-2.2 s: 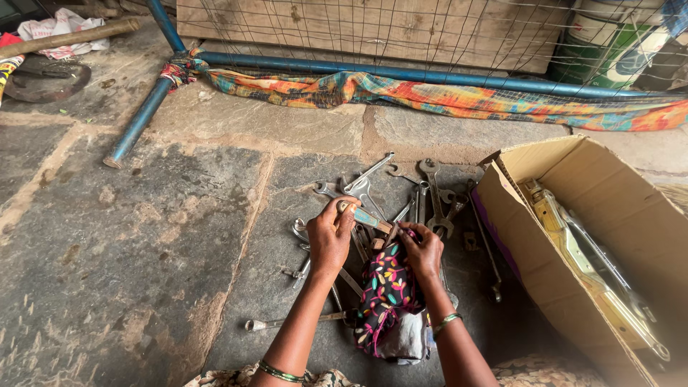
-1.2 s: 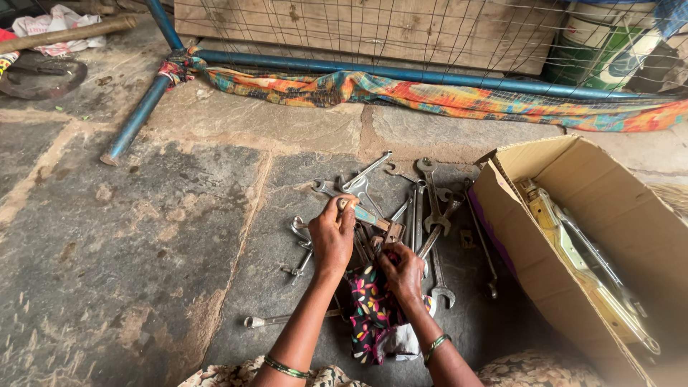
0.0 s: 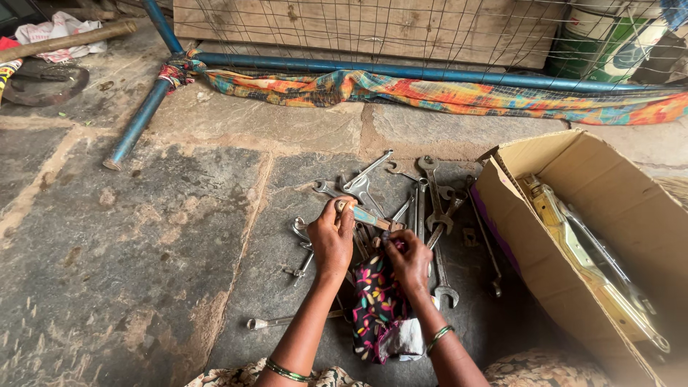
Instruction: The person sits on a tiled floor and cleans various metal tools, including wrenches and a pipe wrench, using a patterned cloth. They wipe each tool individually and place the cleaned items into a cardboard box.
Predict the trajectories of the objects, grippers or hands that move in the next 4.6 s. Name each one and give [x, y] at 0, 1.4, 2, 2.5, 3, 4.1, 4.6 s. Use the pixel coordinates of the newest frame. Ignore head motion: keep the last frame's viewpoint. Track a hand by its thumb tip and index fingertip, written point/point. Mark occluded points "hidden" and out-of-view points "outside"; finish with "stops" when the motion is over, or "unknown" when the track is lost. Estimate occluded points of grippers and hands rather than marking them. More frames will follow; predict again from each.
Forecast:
left hand: [351, 204]/[351, 199] [346, 206]/[347, 199] [334, 203]/[334, 197] stops
right hand: [387, 244]/[390, 238] [398, 248]/[396, 243] [396, 246]/[400, 239] [393, 253]/[397, 248] [391, 254]/[394, 247] [404, 239]/[409, 236] [399, 243]/[403, 238]

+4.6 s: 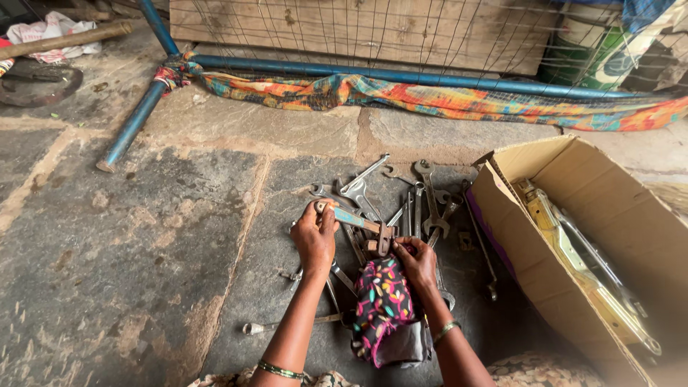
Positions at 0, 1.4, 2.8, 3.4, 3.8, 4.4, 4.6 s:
right hand: [397, 246]/[400, 241] [399, 240]/[400, 235] [396, 231]/[401, 226] [398, 231]/[402, 227] [401, 234]/[406, 228] [400, 244]/[403, 239] [398, 251]/[402, 247]

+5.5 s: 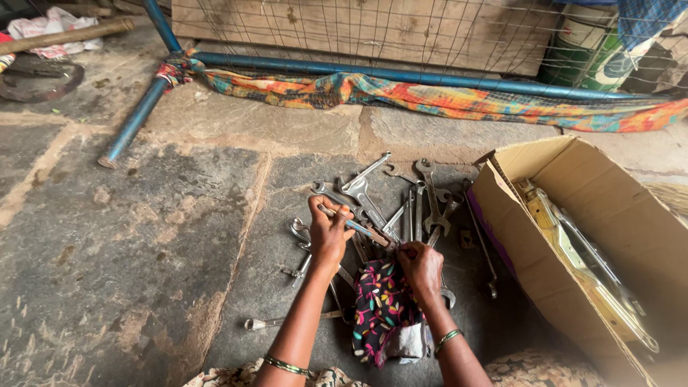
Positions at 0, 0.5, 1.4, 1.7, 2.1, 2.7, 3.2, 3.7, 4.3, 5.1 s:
blue-handled pipe wrench: [360, 229] [362, 229] [364, 229] [363, 228] [367, 228] [351, 231] [344, 229] [337, 220] [341, 229] [343, 226]
black cloth with colorful leaf pattern: [385, 310] [386, 309] [389, 307] [385, 307] [385, 307] [398, 306] [393, 312] [395, 348] [395, 323] [390, 319]
left hand: [345, 204]/[333, 207] [346, 204]/[334, 205] [347, 211]/[340, 203] [350, 213]/[347, 203] [354, 212]/[353, 206] [325, 209]/[325, 205] [316, 205]/[312, 201] [304, 204]/[293, 198] [315, 205]/[309, 181] [313, 202]/[311, 186]
right hand: [399, 251]/[403, 245] [399, 249]/[403, 244] [390, 247]/[392, 240] [385, 242]/[384, 234] [386, 242]/[385, 234] [422, 257]/[426, 246] [412, 272]/[397, 260] [379, 323]/[371, 321] [390, 251]/[388, 243] [388, 260]/[386, 241]

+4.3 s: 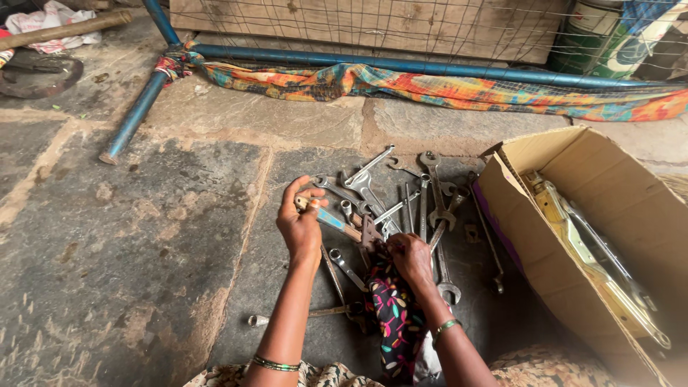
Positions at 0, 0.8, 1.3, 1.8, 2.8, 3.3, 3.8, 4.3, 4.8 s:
blue-handled pipe wrench: [343, 227] [345, 223] [342, 222] [333, 223] [329, 224] [324, 227] [326, 224] stops
black cloth with colorful leaf pattern: [399, 320] [393, 316] [395, 316] [388, 327] stops
left hand: [315, 203]/[309, 178] [313, 200]/[311, 184] [309, 199]/[302, 197] [301, 199]/[292, 202] [293, 205]/[286, 210] [283, 205]/[279, 212] [290, 204]/[285, 208] stops
right hand: [392, 248]/[391, 239] [391, 256]/[389, 237] [383, 253]/[382, 232] [371, 257]/[372, 252] [378, 256]/[381, 251] [378, 255]/[375, 244] [377, 254]/[376, 247] stops

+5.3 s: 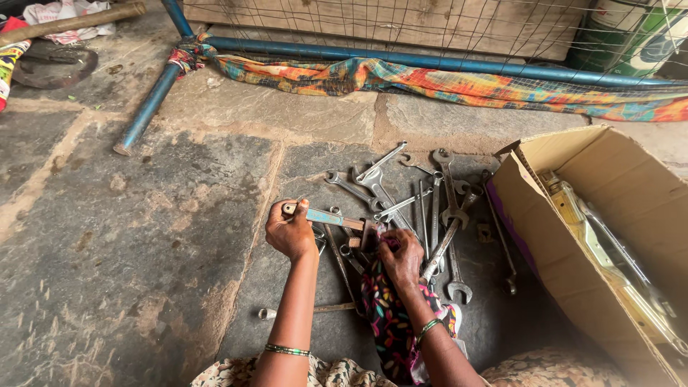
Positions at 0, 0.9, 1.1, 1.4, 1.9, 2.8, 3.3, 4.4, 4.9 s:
blue-handled pipe wrench: [339, 220] [344, 219] [347, 218] [350, 218] [360, 216] stops
left hand: [305, 199]/[299, 202] [315, 197]/[302, 198] [319, 196]/[309, 198] [322, 196]/[311, 198] [357, 198]/[352, 191] [357, 196]/[360, 195] [351, 193]/[353, 189] [346, 193]/[348, 193] [348, 190]/[347, 186]
right hand: [380, 244]/[381, 239] [359, 252]/[358, 241] [359, 245]/[361, 237] [362, 245]/[364, 236] [383, 240]/[386, 229] [375, 236]/[369, 217] [391, 231]/[397, 231] [379, 233]/[381, 227] [384, 232]/[388, 222]

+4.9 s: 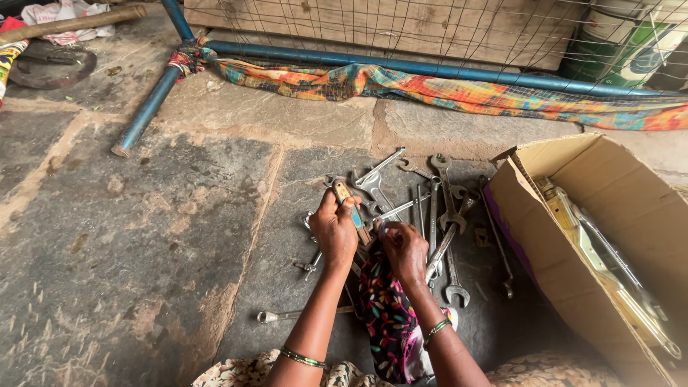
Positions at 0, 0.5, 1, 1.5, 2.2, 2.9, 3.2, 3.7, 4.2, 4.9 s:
black cloth with colorful leaf pattern: [391, 317] [390, 318] [392, 316] [391, 316] [391, 318] [390, 323] [388, 318] [391, 317] [402, 319] [425, 322]
left hand: [351, 194]/[350, 189] [351, 198]/[354, 197] [357, 196]/[356, 195] [354, 196]/[352, 191] [352, 197]/[352, 192] [352, 197]/[349, 191] [347, 197]/[340, 187] [356, 222]/[344, 201] [341, 217]/[335, 209] [337, 217]/[334, 209]
right hand: [385, 235]/[388, 226] [383, 234]/[384, 229] [384, 230]/[386, 223] [382, 230]/[384, 223] [381, 230]/[384, 223] [375, 244]/[375, 239] [384, 237]/[383, 232] [388, 233]/[389, 227] [422, 245]/[417, 237] [439, 242]/[428, 242]

